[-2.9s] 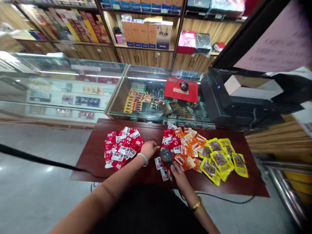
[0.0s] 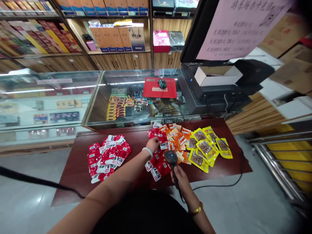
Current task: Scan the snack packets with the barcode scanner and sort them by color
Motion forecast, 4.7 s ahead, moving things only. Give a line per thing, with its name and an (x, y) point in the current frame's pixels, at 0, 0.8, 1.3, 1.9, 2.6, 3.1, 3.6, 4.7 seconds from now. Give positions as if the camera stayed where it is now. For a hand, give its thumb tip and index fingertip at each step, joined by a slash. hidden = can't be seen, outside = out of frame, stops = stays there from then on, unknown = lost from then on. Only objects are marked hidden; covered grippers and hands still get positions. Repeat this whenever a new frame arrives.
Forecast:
black handheld barcode scanner: (171, 159) (119, 160) (122, 160) (165, 156) (134, 157) (129, 161) (152, 156) (139, 154)
red and white snack packet: (157, 136) (120, 164) (96, 161) hidden hidden hidden hidden hidden
red and white snack packet: hidden hidden hidden hidden (133, 159) (109, 164) hidden hidden
left hand: (161, 142)/(159, 144) (118, 162)/(117, 164) (93, 161)/(93, 162) (152, 166)/(150, 157) (133, 164)/(129, 162) (107, 163)/(103, 161) (143, 144)/(141, 141) (133, 144)/(130, 144)
right hand: (174, 167)/(172, 170) (123, 165)/(125, 166) (125, 166)/(127, 165) (167, 164)/(166, 168) (137, 162)/(138, 161) (132, 167)/(133, 165) (156, 163)/(155, 165) (143, 160)/(144, 164)

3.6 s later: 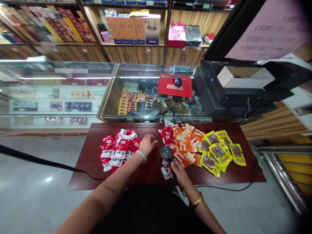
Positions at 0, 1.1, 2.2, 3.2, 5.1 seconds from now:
black handheld barcode scanner: (167, 154) (154, 151) (167, 155) (147, 155) (142, 159)
red and white snack packet: hidden hidden (164, 138) (143, 142) hidden
left hand: (156, 141)/(154, 138) (146, 140)/(143, 139) (161, 140)/(161, 132) (144, 138)/(140, 138) unknown
right hand: (172, 162)/(168, 163) (159, 158)/(159, 162) (171, 163)/(168, 163) (152, 162)/(151, 160) (146, 165)/(146, 162)

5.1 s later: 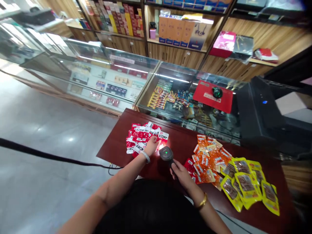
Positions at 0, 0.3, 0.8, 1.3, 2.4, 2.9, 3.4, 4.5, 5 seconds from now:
black handheld barcode scanner: (167, 155) (162, 155) (175, 157) (205, 172) (169, 154) (190, 161) (206, 174) (155, 153) (152, 148)
red and white snack packet: hidden (146, 136) (152, 132) hidden hidden hidden hidden hidden hidden
red and white snack packet: hidden hidden hidden (191, 167) (152, 136) (158, 134) hidden hidden hidden
red and white snack packet: hidden hidden hidden (181, 179) (181, 179) (181, 179) (184, 178) (148, 148) (147, 148)
right hand: (172, 164)/(169, 160) (167, 162)/(164, 159) (180, 166)/(176, 163) (210, 183)/(203, 182) (175, 163)/(171, 160) (196, 171)/(191, 170) (212, 184)/(205, 185) (160, 160)/(158, 157) (157, 155)/(155, 154)

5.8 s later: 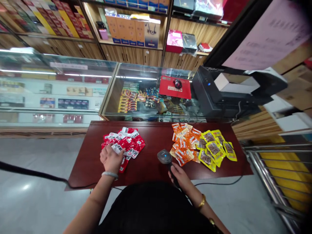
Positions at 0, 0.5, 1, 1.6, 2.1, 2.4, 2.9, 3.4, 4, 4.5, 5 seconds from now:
black handheld barcode scanner: (165, 158) (195, 153) (199, 151) (163, 142) (168, 145) (183, 146) (195, 152) (173, 148) (172, 150) (185, 152) (178, 148)
orange snack packet: hidden (178, 128) (179, 131) (152, 131) (146, 130) (149, 127) stops
orange snack packet: hidden hidden hidden hidden hidden hidden (185, 130) (161, 136) (145, 133) stops
orange snack packet: hidden hidden hidden hidden hidden hidden hidden hidden hidden (178, 140) (163, 139)
left hand: (124, 148)/(114, 144) (181, 132)/(172, 131) (178, 134)/(174, 136) (149, 133)/(148, 136) (143, 133)/(140, 132) (168, 133)/(167, 130) (187, 139)/(186, 135) (160, 133)/(158, 136) (144, 130)/(141, 125) (174, 142)/(173, 138) (163, 143)/(161, 141)
right hand: (172, 166)/(168, 164) (202, 161)/(197, 162) (207, 158)/(202, 161) (170, 147)/(165, 149) (175, 151)/(170, 152) (189, 152)/(185, 157) (201, 159)/(194, 161) (179, 154)/(176, 158) (179, 156)/(175, 158) (191, 159)/(186, 161) (184, 154)/(181, 159)

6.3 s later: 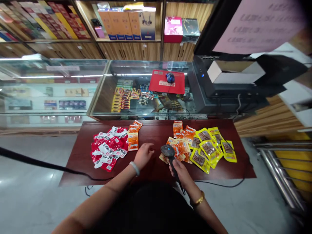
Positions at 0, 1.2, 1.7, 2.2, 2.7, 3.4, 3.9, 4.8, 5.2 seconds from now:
black handheld barcode scanner: (168, 153) (143, 154) (150, 156) (181, 159) (178, 159) (147, 164) (149, 160) (166, 157) (146, 149)
orange snack packet: (165, 156) (140, 153) (131, 151) (134, 157) (134, 157) (134, 157) (134, 157) (134, 157) hidden
orange snack packet: hidden hidden hidden (167, 157) (164, 158) (136, 151) (133, 151) (135, 151) hidden
orange snack packet: hidden hidden hidden hidden hidden (163, 148) (163, 148) (159, 145) (140, 149)
left hand: (152, 151)/(153, 145) (139, 153)/(140, 152) (127, 150)/(125, 146) (168, 156)/(163, 148) (164, 154)/(161, 150) (135, 155)/(134, 151) (130, 160)/(125, 155) (155, 150)/(153, 148) (140, 154)/(138, 152)
right hand: (173, 160)/(170, 163) (149, 160)/(147, 161) (157, 163)/(155, 165) (187, 168)/(183, 173) (185, 167)/(180, 171) (153, 170)/(151, 168) (155, 167)/(153, 165) (171, 165)/(169, 167) (151, 156)/(150, 157)

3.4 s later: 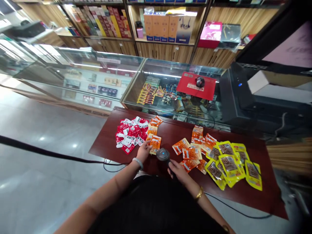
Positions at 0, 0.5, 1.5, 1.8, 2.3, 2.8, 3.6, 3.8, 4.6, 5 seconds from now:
black handheld barcode scanner: (163, 156) (165, 153) (183, 156) (165, 142) (167, 146) (190, 158) (190, 154) (193, 153) (169, 147) (172, 147)
orange snack packet: (180, 146) (180, 146) (176, 143) (158, 141) (155, 137) (152, 134) (152, 134) (152, 134) (152, 134) hidden
orange snack packet: hidden hidden hidden hidden (185, 150) (185, 150) (182, 152) (183, 153) (165, 146) (151, 131)
left hand: (153, 146)/(151, 142) (146, 149)/(143, 143) (170, 146)/(169, 144) (157, 145)/(155, 144) unknown
right hand: (169, 163)/(166, 162) (171, 161)/(167, 159) (187, 164)/(183, 166) (170, 149)/(167, 151) (172, 154)/(169, 153) (195, 168)/(189, 169) (194, 163)/(190, 167) (196, 163)/(193, 166) (175, 154)/(171, 156) (176, 155)/(174, 156)

